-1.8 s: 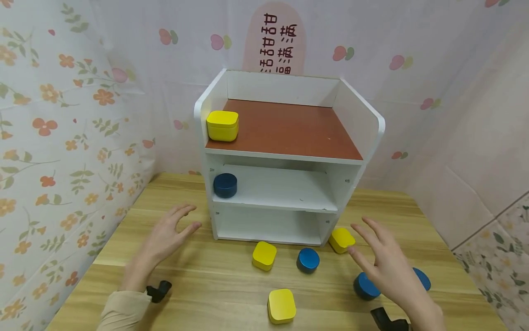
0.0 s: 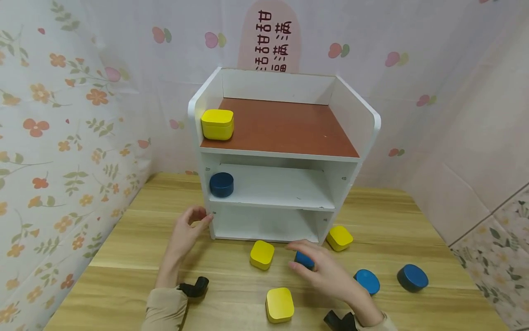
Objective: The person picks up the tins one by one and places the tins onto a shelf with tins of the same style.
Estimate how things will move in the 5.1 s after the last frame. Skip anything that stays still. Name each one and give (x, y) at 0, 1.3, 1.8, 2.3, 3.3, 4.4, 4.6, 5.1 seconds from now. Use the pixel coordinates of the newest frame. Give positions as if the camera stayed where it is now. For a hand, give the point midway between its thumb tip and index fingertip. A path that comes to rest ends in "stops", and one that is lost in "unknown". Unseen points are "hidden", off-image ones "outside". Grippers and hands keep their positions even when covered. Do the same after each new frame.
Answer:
yellow square tin: (279, 305) (279, 305) (279, 305) (279, 305) (279, 303) (280, 269) (276, 255) (269, 207)
right hand: (289, 258) (273, 294) (274, 302) (273, 310) (275, 309) (275, 276) (271, 262) (265, 212)

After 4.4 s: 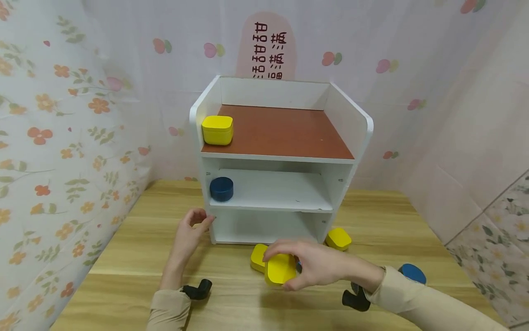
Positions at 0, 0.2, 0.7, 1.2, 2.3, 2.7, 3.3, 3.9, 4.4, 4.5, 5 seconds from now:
yellow square tin: (280, 269) (277, 254) (269, 207) (265, 154) (265, 131) (261, 131) (256, 132) stops
right hand: (276, 276) (272, 261) (265, 211) (262, 155) (261, 127) (257, 128) (251, 129) (247, 109) (267, 117) (271, 126) (290, 177)

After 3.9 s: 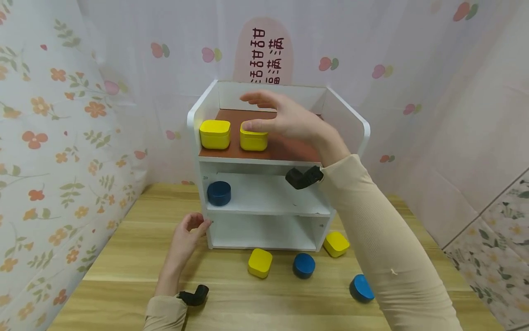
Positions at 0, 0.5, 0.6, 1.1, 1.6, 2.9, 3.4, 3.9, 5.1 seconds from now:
right hand: (245, 113) (264, 121) (269, 130) (287, 180) (288, 224) (258, 257) (256, 262) (257, 261) (265, 256)

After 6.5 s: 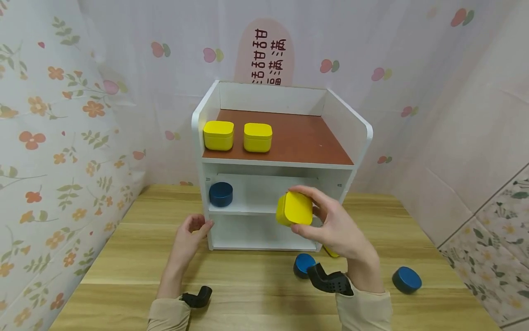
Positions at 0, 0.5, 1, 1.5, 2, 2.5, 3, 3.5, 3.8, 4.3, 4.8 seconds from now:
yellow square tin: (294, 209) (306, 152) (295, 136) (295, 138) stops
right hand: (294, 208) (307, 150) (294, 132) (293, 134) (289, 136) (288, 133) (304, 131) (351, 169) (375, 188) (356, 217) (341, 224)

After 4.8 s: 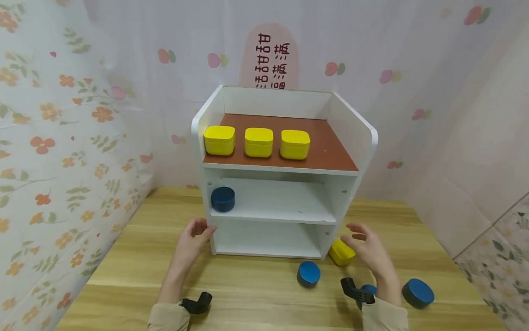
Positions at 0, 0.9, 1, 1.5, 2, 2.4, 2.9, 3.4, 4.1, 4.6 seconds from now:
yellow square tin: (341, 252) (341, 251) (341, 251) (347, 247) (360, 240) (365, 236) (360, 234) (359, 207) (349, 154) (339, 145)
right hand: (347, 231) (343, 248) (342, 249) (349, 244) (359, 235) (365, 233) (360, 232) (357, 207) (345, 159) (338, 145)

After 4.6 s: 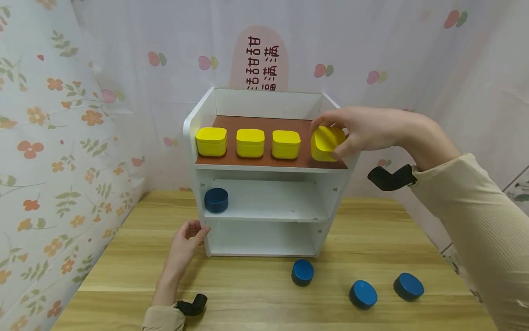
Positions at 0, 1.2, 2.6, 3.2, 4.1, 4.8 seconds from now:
right hand: (328, 144) (318, 141) (296, 156) (329, 221) (310, 253) (299, 265)

